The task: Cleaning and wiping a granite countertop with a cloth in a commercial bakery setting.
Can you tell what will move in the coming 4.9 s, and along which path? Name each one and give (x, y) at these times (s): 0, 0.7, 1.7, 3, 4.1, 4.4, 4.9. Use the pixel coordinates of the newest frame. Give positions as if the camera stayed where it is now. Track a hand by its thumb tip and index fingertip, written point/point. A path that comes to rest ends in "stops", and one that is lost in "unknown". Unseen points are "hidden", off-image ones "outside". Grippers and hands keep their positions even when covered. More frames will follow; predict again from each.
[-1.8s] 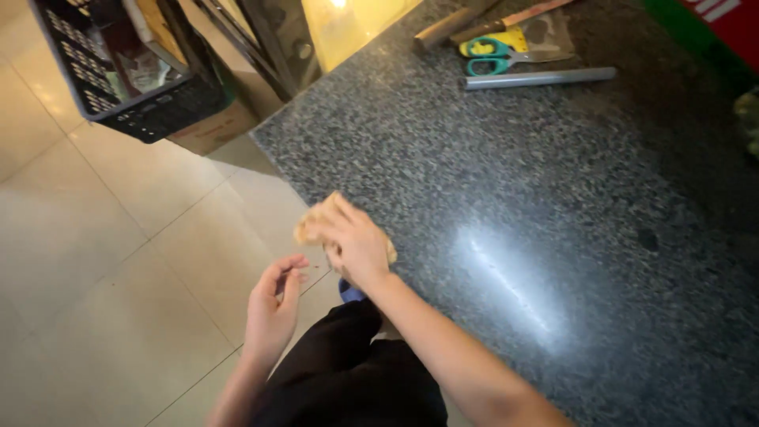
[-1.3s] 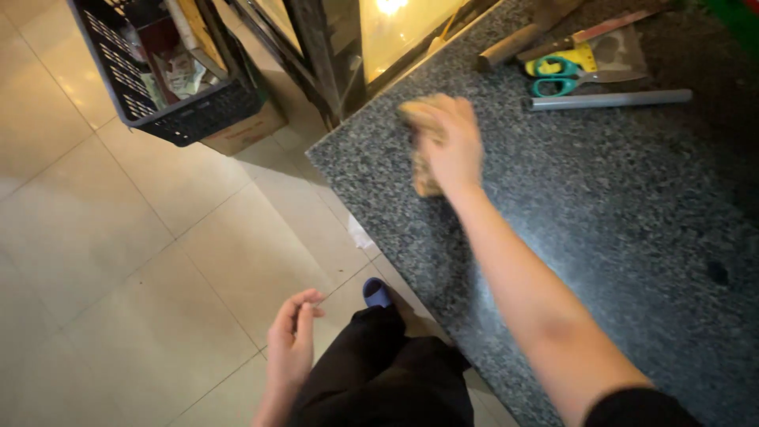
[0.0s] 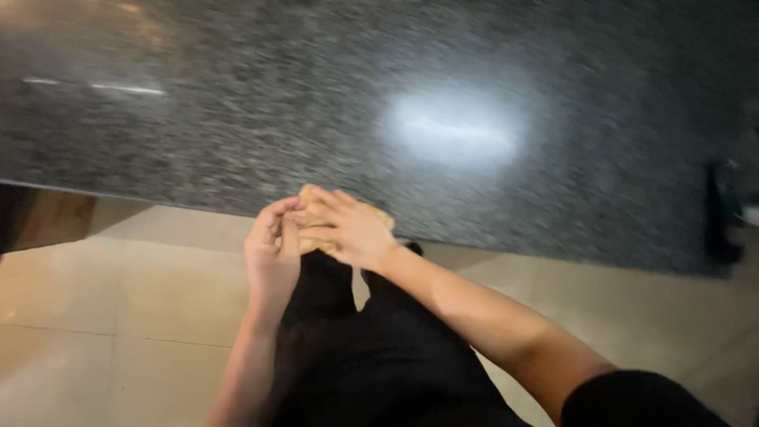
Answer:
tan cleaning cloth: (338, 218) (738, 286) (376, 66) outside (522, 92) outside (693, 24)
left hand: (293, 217)/(297, 201) (495, 231)/(500, 216) (320, 83)/(327, 70) (225, 1)/outside (461, 16)/outside (465, 13)/outside (467, 12)/outside
right hand: (326, 247)/(309, 233) (724, 291)/(743, 275) (362, 78)/(386, 76) outside (498, 110)/(511, 89) outside (662, 43)/(685, 23)

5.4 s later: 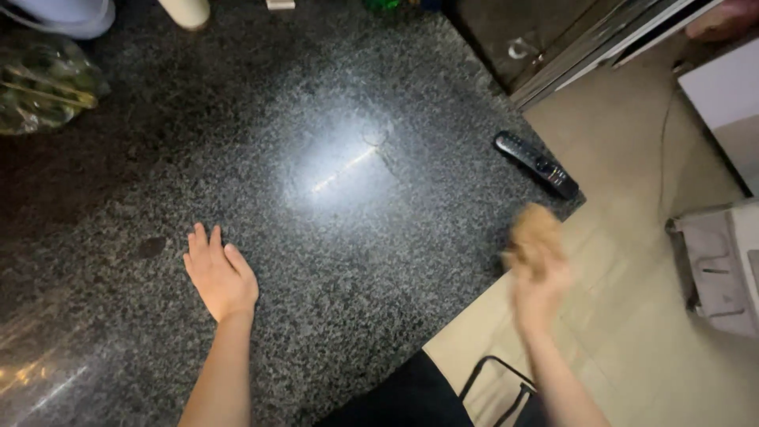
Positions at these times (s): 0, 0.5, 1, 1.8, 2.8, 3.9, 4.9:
tan cleaning cloth: (534, 235) (393, 131) (397, 139) (405, 170) (402, 151) (409, 235) (383, 128)
left hand: (228, 245)/(215, 226) (234, 247)/(215, 227) (232, 245)/(210, 226) (232, 252)/(212, 233) (228, 258)/(211, 240) (225, 258)/(209, 240) (219, 254)/(204, 236)
right hand: (511, 258)/(520, 246) (384, 149)/(379, 132) (387, 160)/(378, 141) (401, 189)/(386, 168) (400, 177)/(382, 153) (405, 251)/(394, 238) (383, 152)/(382, 132)

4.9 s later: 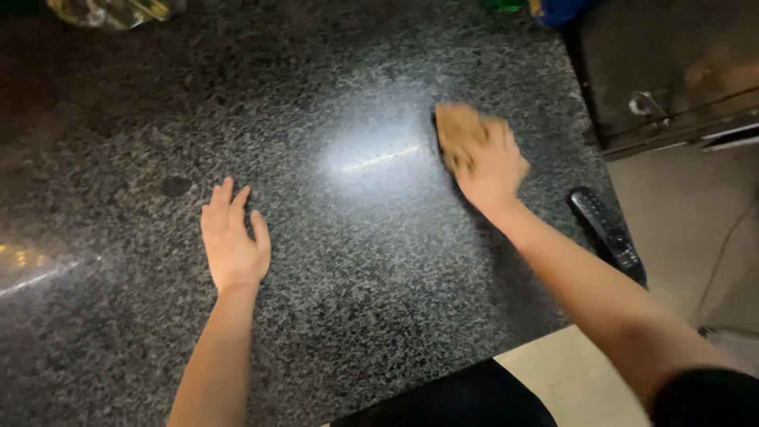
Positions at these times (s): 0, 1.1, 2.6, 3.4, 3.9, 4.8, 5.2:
tan cleaning cloth: (467, 136) (397, 51) (407, 227) (394, 398) (400, 248) (258, 169) (210, 123)
left hand: (255, 212)/(244, 188) (250, 214)/(239, 189) (252, 230)/(241, 204) outside outside outside outside
right hand: (457, 161)/(464, 139) (387, 65)/(387, 49) (394, 245)/(377, 238) (395, 409)/(378, 397) (382, 266)/(383, 239) (269, 199)/(259, 156) (193, 144)/(193, 101)

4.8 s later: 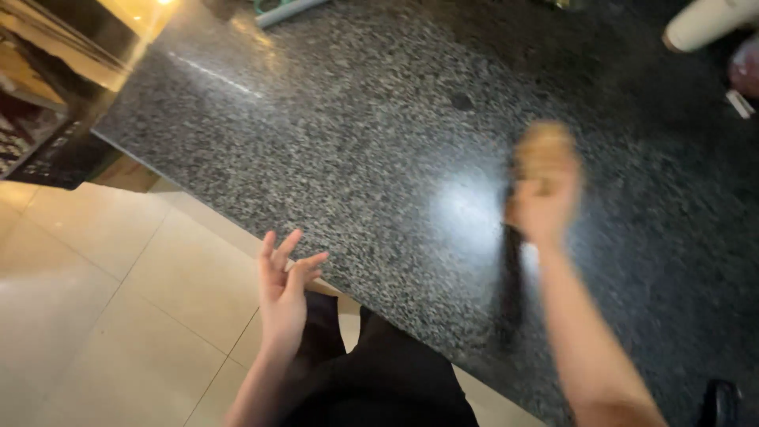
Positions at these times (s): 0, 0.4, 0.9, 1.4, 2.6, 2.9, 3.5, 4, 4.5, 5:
tan cleaning cloth: (543, 160) (531, 109) (189, 284) (254, 55) (401, 68) (403, 65) (404, 63) (404, 70) (474, 98) (569, 161)
bundle of scissors, thin knife and gray tube: (282, 8) (282, 8) (282, 8) (282, 8) (282, 8) outside outside (322, 2) (438, 59) (593, 62)
left hand: (297, 264)/(268, 232) (274, 265)/(250, 238) (135, 253)/(119, 230) (115, 242)/(115, 227) (284, 18)/outside (302, 1)/outside (300, 13)/outside (311, 28)/outside (435, 79)/(436, 59) (589, 92)/(569, 41)
right hand: (525, 182)/(555, 154) (505, 110)/(538, 89) (191, 286)/(184, 274) (251, 73)/(249, 40) (397, 66)/(412, 49) (394, 65)/(415, 49) (391, 65)/(410, 51) (386, 68)/(411, 58) (470, 98)/(495, 82) (556, 158)/(584, 155)

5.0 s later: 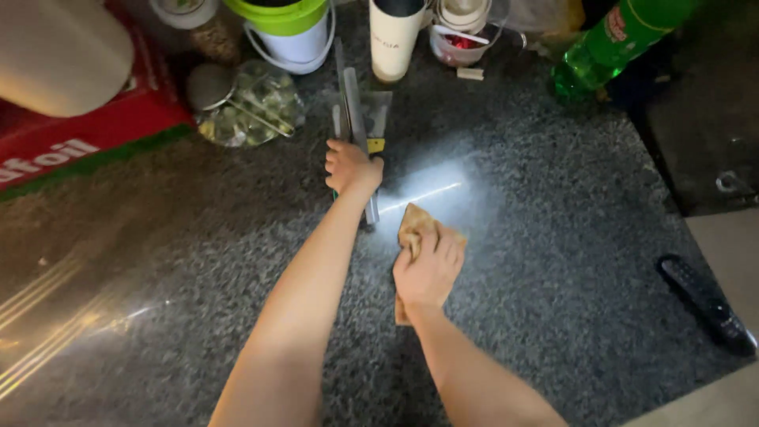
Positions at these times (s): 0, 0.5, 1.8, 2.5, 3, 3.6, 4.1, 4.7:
tan cleaning cloth: (419, 241) (420, 242) (417, 259) (420, 262) (433, 307) outside outside outside
bundle of scissors, thin knife and gray tube: (359, 136) (365, 115) (380, 112) stops
large dark knife: hidden hidden (222, 287) (306, 276) (323, 388) outside outside outside
left hand: (379, 160)/(327, 141) (388, 130)/(325, 120) (238, 372)/(214, 359) (330, 368)/(300, 347) outside outside outside outside
right hand: (408, 247)/(423, 227) (409, 246)/(421, 224) (411, 262)/(428, 247) (414, 265)/(431, 243) (428, 316)/(438, 294) outside outside outside

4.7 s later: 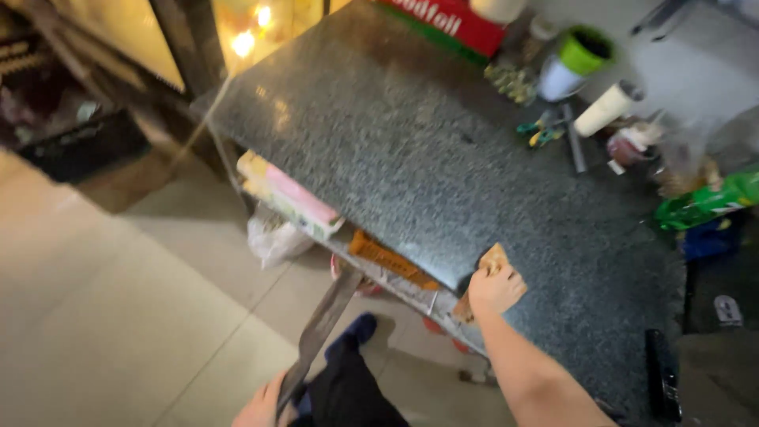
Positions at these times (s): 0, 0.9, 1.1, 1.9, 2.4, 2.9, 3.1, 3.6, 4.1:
tan cleaning cloth: (491, 272) (484, 252) (486, 247) (378, 143) (411, 113) (450, 62) (428, 36) outside outside
large dark knife: (318, 332) (386, 258) hidden hidden hidden hidden hidden hidden hidden
left hand: (283, 398)/(285, 365) (386, 277)/(382, 247) (395, 261)/(395, 237) (318, 168)/(305, 143) (317, 95)/(314, 78) (323, 64)/(320, 42) (321, 60)/(318, 39) (317, 54)/(313, 33) (317, 58)/(311, 34)
right hand: (485, 269)/(500, 267) (476, 256)/(491, 249) (475, 253)/(492, 244) (371, 154)/(378, 141) (408, 120)/(413, 108) (447, 60)/(457, 50) (424, 35)/(434, 21) outside outside

